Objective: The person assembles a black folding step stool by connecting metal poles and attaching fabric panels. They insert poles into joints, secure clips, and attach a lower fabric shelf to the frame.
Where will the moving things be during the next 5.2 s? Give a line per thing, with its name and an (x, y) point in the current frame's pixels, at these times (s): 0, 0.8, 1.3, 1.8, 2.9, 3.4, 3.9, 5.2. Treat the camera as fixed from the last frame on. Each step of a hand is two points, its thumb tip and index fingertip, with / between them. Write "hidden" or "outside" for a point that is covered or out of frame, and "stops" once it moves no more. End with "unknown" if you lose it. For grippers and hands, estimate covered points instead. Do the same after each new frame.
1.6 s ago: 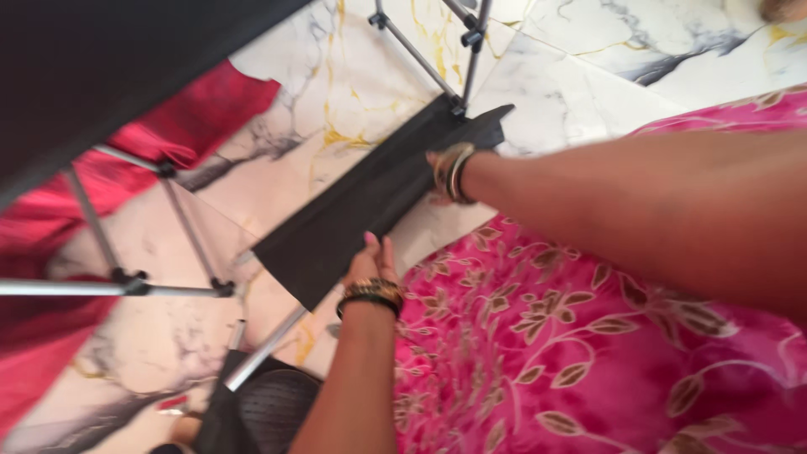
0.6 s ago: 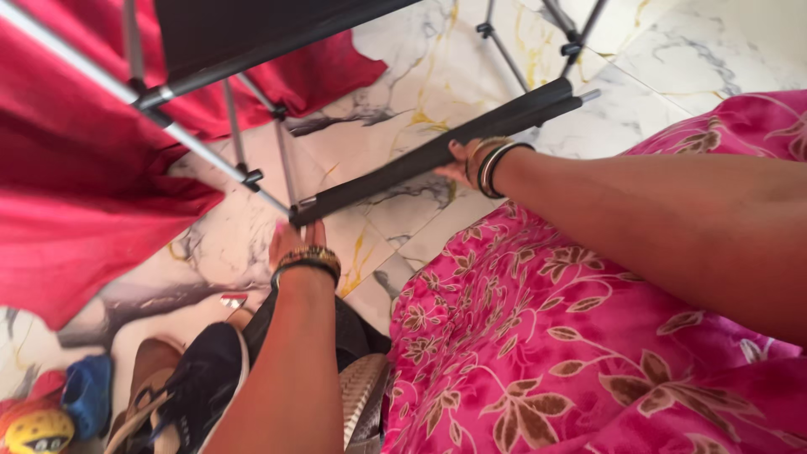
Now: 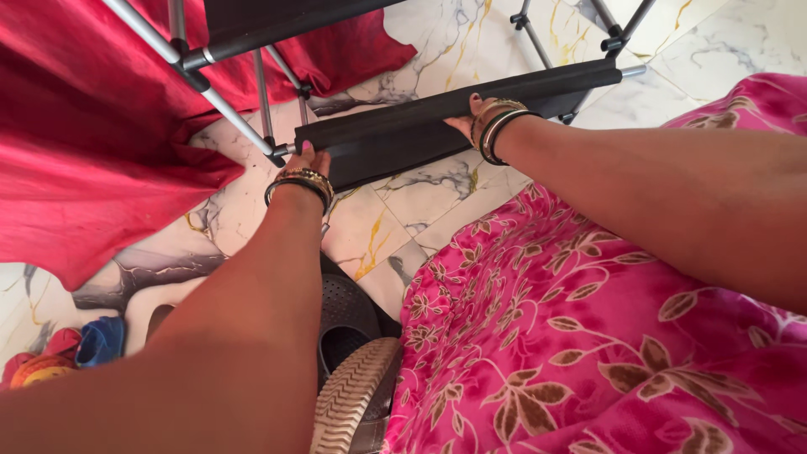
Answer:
black fabric shelf panel with rods: (435, 126) (434, 116) (429, 115) (427, 114) (428, 104) (417, 109) stops
metal pole rack frame with black fabric: (328, 13) (328, 13) (323, 10) (332, 7) (301, 5) outside outside outside
left hand: (303, 146)/(305, 147) (291, 144)/(277, 145) (304, 152)/(262, 141) (308, 156)/(261, 143) (371, 99)/(387, 104) (476, 72)/(480, 74) (423, 85)/(433, 101) (384, 110)/(348, 125)
right hand: (461, 126)/(463, 106) (475, 146)/(439, 118) (499, 120)/(469, 114) (475, 123)/(466, 116) (631, 26)/(630, 17) (618, 31)/(629, 20) (611, 26)/(625, 12) (601, 29)/(613, 11)

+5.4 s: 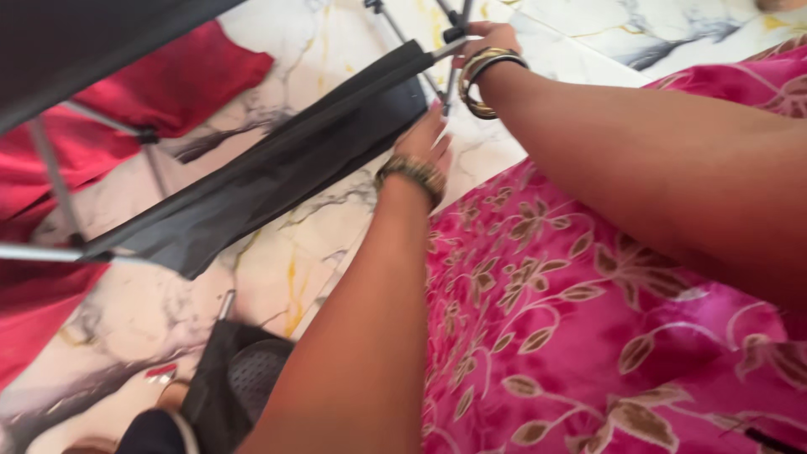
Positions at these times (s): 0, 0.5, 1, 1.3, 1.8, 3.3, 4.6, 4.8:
black fabric shelf panel with rods: (277, 170) (285, 170) (279, 167) (281, 169) (278, 165) (266, 182) (286, 199) (286, 199)
metal pole rack frame with black fabric: (145, 38) (196, 17) (202, 13) (203, 18) (191, 17) (203, 8) (169, 66) (113, 98)
left hand: (424, 109)/(425, 117) (428, 51)/(430, 65) (424, 44)/(435, 57) (425, 47)/(431, 60) (423, 43)/(429, 57) (411, 43)/(426, 51) (296, 243)/(292, 231) (165, 306)/(152, 304)
right hand: (467, 51)/(466, 27) (467, 31)/(455, 37) (454, 27)/(459, 11) (454, 25)/(453, 11) (454, 15)/(453, 9) (457, 23)/(455, 14) (454, 61)/(462, 43) (454, 64)/(464, 42)

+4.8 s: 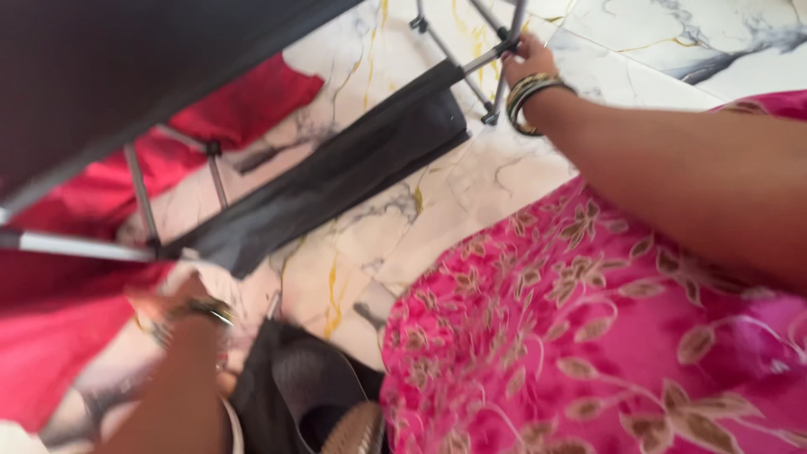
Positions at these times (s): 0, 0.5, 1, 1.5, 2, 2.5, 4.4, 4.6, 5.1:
black fabric shelf panel with rods: (334, 177) (331, 202) (353, 211) (332, 206) (399, 176) (404, 94) (401, 93) (410, 90) (384, 87)
metal pole rack frame with black fabric: (202, 69) (258, 69) (200, 40) (175, 138) (221, 147) (170, 64) outside outside (253, 245)
left hand: (223, 264)/(211, 263) (169, 269)/(150, 274) (196, 231)/(152, 252) (214, 224)/(127, 242) (236, 174)/(138, 190) (207, 75)/(125, 111) (299, 279)/(287, 265) (369, 261)/(369, 251) (373, 198)/(382, 199)
right hand: (506, 51)/(518, 31) (518, 80)/(519, 63) (530, 87)/(559, 65) (527, 74)/(581, 25) outside outside (738, 4)/outside (734, 16)/(751, 7) outside

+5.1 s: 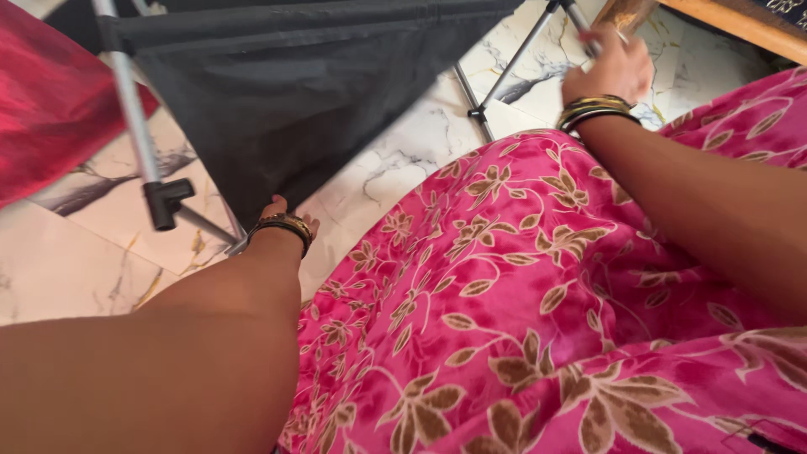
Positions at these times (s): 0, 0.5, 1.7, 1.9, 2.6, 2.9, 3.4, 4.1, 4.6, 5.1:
black fabric shelf panel with rods: (296, 95) (297, 107) (340, 74) (344, 78) (340, 62) (335, 55) (343, 45) (258, 78) stops
metal pole rack frame with black fabric: (132, 113) (132, 113) (135, 48) (137, 50) (166, 58) (170, 59) (175, 61) (172, 116) stops
left hand: (274, 207)/(284, 212) (291, 197)/(287, 200) (229, 162)/(198, 157) (227, 159)/(202, 150) (234, 157)/(219, 142) (235, 154)/(222, 139) (245, 157)/(229, 136) (260, 170)/(237, 167) (348, 183)/(350, 179) (361, 98)/(348, 98)
right hand: (580, 70)/(587, 37) (366, 131)/(354, 123) (300, 178)/(290, 160) (298, 161)/(298, 155) (320, 130)/(317, 136) (327, 129)/(323, 132) (323, 133)/(324, 131) (366, 141)/(372, 136) (391, 129)/(399, 109) (405, 109)/(404, 76)

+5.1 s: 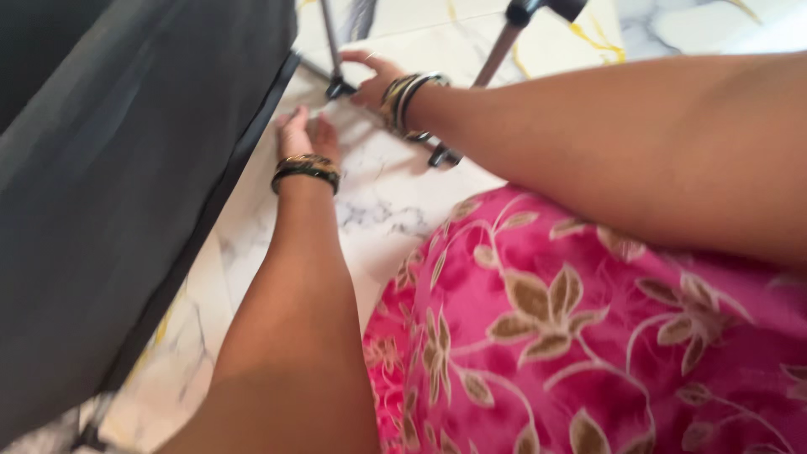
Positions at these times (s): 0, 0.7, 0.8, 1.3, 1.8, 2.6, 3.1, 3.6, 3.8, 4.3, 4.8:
black fabric shelf panel with rods: (145, 202) (219, 129) (216, 131) (212, 146) (222, 135) (222, 96) (218, 99) (218, 112) stops
metal pole rack frame with black fabric: (338, 86) (349, 77) (349, 80) (355, 45) (372, 31) (381, 21) (369, 24) (365, 29) (369, 31) (360, 25) (358, 26)
left hand: (299, 112)/(287, 114) (333, 80)/(328, 82) (332, 77)/(328, 80) (326, 88)/(323, 110) (346, 46)/(349, 73) (356, 40)/(358, 62) (349, 52)/(350, 74) (344, 62)/(349, 84) (344, 64)/(349, 83) (339, 63)/(342, 83) (341, 64)/(343, 85)
right hand: (352, 107)/(337, 67) (355, 70)/(349, 53) (352, 69)/(352, 55) (361, 64)/(358, 55) (372, 59)/(374, 45) (379, 46)/(378, 34) (369, 46)/(365, 38) (368, 54)/(364, 45) (369, 53)/(365, 47) (363, 47)/(358, 40) (360, 46)/(353, 40)

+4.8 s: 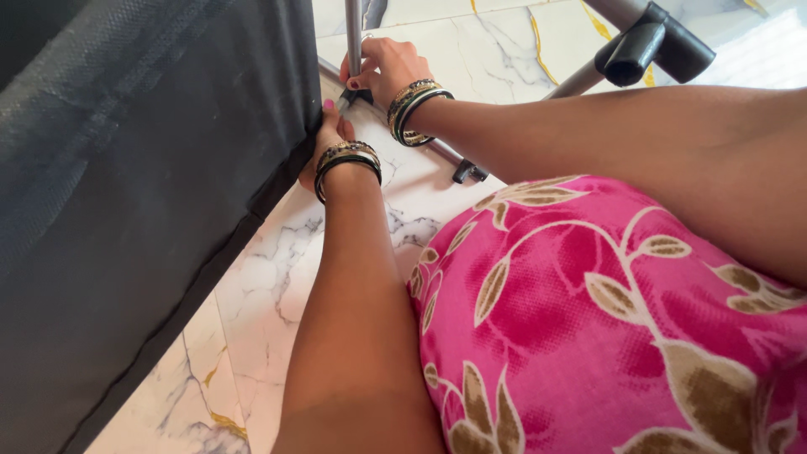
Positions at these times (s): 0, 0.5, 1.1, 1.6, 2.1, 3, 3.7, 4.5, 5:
black fabric shelf panel with rods: (151, 214) (160, 212) (153, 216) (136, 225) (146, 225) (134, 211) (142, 198) (166, 190) (178, 219)
metal pole rack frame with black fabric: (354, 57) (366, 54) (364, 57) (351, 60) (360, 54) (345, 69) (356, 63) (367, 62) (376, 74)
left hand: (329, 99)/(329, 122) (340, 97)/(342, 118) (337, 103)/(352, 118) (323, 108)/(334, 130) (334, 106)/(338, 138) (321, 107)/(332, 118) (324, 100)/(324, 124) (345, 105)/(348, 117) (348, 108)/(353, 129)
right hand: (355, 80)/(347, 73) (369, 78)/(361, 72) (361, 80)/(358, 77) (349, 85)/(342, 81) (360, 80)/(352, 77) (334, 93)/(342, 106) (344, 90)/(350, 101) (357, 92)/(365, 102) (358, 100)/(365, 107)

